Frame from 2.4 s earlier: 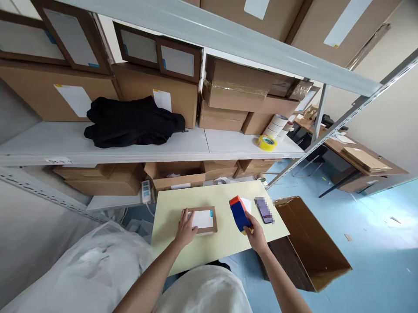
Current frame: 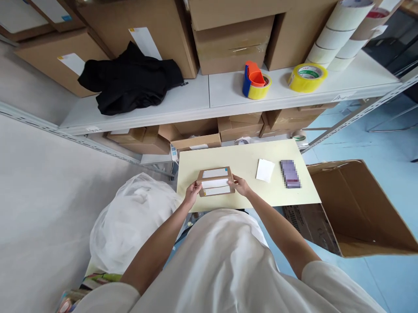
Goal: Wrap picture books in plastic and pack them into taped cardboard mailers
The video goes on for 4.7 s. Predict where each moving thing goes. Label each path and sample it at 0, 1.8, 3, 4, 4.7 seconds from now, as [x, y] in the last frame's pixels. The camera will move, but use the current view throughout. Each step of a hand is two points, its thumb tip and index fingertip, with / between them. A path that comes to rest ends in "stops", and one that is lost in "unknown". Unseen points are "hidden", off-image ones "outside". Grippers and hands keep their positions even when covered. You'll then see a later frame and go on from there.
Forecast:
white adhesive label: [265, 170] [265, 170] [268, 168] [270, 151] [268, 158]
left hand: [202, 183]/[202, 182] [204, 181]/[203, 180] [241, 185]/[243, 180] [254, 152]/[254, 146] [260, 158]/[259, 162]

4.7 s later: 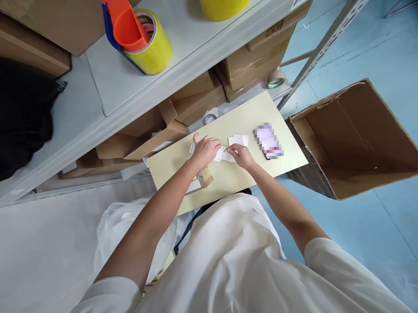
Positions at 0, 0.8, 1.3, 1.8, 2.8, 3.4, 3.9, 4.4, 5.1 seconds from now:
white adhesive label: [219, 153] [203, 165] [185, 182] [187, 185] [175, 200] [159, 196] [178, 174] [186, 191] [144, 219]
white label backing paper: hidden hidden hidden hidden hidden [172, 187] [138, 152] hidden hidden
left hand: [219, 146]/[220, 150] [200, 157]/[201, 151] [194, 185]/[194, 177] [190, 187]/[193, 184] [197, 191]/[200, 193] [164, 190]/[168, 193] [124, 157]/[125, 160] [121, 150]/[122, 144] [165, 210]/[169, 210]
right hand: [228, 151]/[227, 153] [215, 154]/[218, 140] [197, 189]/[194, 182] [201, 187]/[196, 181] [198, 195]/[198, 191] [186, 182]/[191, 184] [206, 175]/[212, 175] [207, 187]/[212, 186] [172, 212]/[174, 200]

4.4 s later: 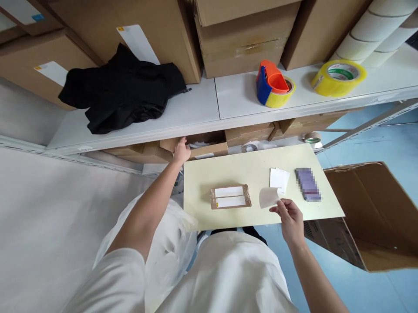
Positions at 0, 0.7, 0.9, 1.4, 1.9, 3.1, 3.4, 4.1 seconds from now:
white adhesive label: [268, 197] [262, 197] [252, 201] [241, 216] [230, 212] [229, 197] [228, 197] [230, 194]
left hand: [189, 146]/[191, 142] [246, 209]/[247, 210] [235, 206]/[233, 206] [225, 217]/[226, 217] [216, 212]/[217, 213] [217, 200]/[214, 196] [216, 198]/[210, 193] [225, 201]/[223, 187]
right hand: [278, 201]/[277, 203] [261, 211]/[256, 202] [270, 205]/[271, 194] [258, 212]/[261, 214] [243, 208]/[247, 210] [242, 193]/[243, 195] [242, 193]/[245, 190] [234, 206]/[235, 190]

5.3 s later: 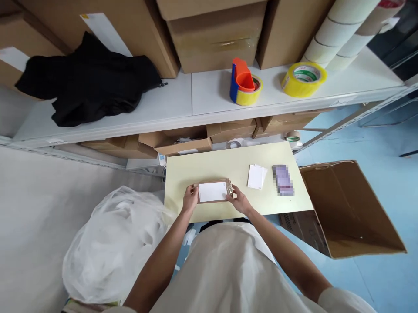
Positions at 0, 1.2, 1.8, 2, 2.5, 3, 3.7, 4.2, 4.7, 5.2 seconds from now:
small cardboard mailer: [214, 191] [389, 253] [357, 238] hidden hidden hidden hidden hidden hidden hidden
white adhesive label: [213, 191] [380, 254] hidden hidden hidden hidden hidden hidden hidden hidden
left hand: [196, 189]/[195, 188] [368, 230]/[357, 216] [298, 215]/[293, 206] [257, 211]/[253, 204] [175, 240]/[177, 232] [143, 301]/[144, 290] outside outside unknown
right hand: [226, 196]/[229, 186] [394, 283]/[399, 279] [341, 255]/[340, 245] [303, 226]/[299, 216] [210, 230]/[205, 222] [165, 254]/[164, 254] outside outside outside outside

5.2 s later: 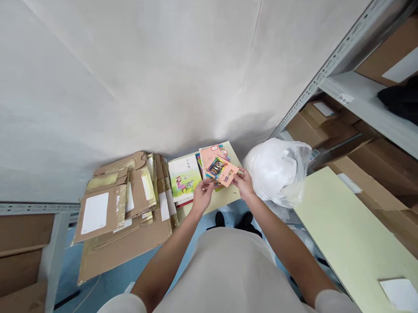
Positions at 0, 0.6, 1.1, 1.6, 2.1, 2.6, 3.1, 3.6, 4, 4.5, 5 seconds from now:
pink picture book: [221, 170] [297, 201] [391, 248] [415, 249] [413, 244] outside outside outside outside outside outside
left hand: [214, 182]/[213, 180] [281, 188]/[278, 182] [377, 238]/[366, 237] [390, 239]/[373, 236] [386, 233]/[371, 228] outside outside outside outside outside outside
right hand: [234, 174]/[238, 169] [321, 199]/[313, 187] outside/[413, 236] outside outside outside outside outside outside outside outside

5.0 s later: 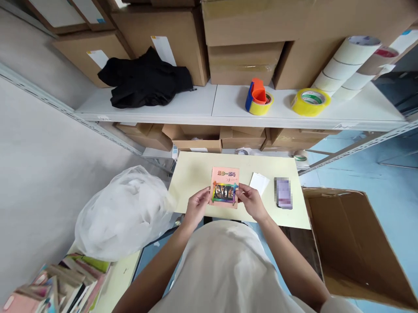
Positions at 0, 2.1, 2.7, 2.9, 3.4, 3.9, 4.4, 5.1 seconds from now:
orange and blue tape dispenser: [259, 97] [259, 97] [258, 97] [258, 96] [252, 164] [242, 190] stops
pink picture book: [225, 187] [185, 160] stops
left hand: [210, 194]/[211, 188] [192, 169]/[196, 164] [251, 100]/[247, 93] [258, 95]/[253, 89] [249, 176]/[243, 165] [240, 199]/[236, 191] [241, 203]/[236, 194] [232, 207]/[231, 203]
right hand: [236, 190]/[230, 184] [217, 177]/[219, 177] [267, 96]/[273, 96] [264, 95]/[267, 93] [256, 178]/[266, 165] [245, 201]/[251, 192] [244, 203]/[253, 193] [247, 209]/[255, 195]

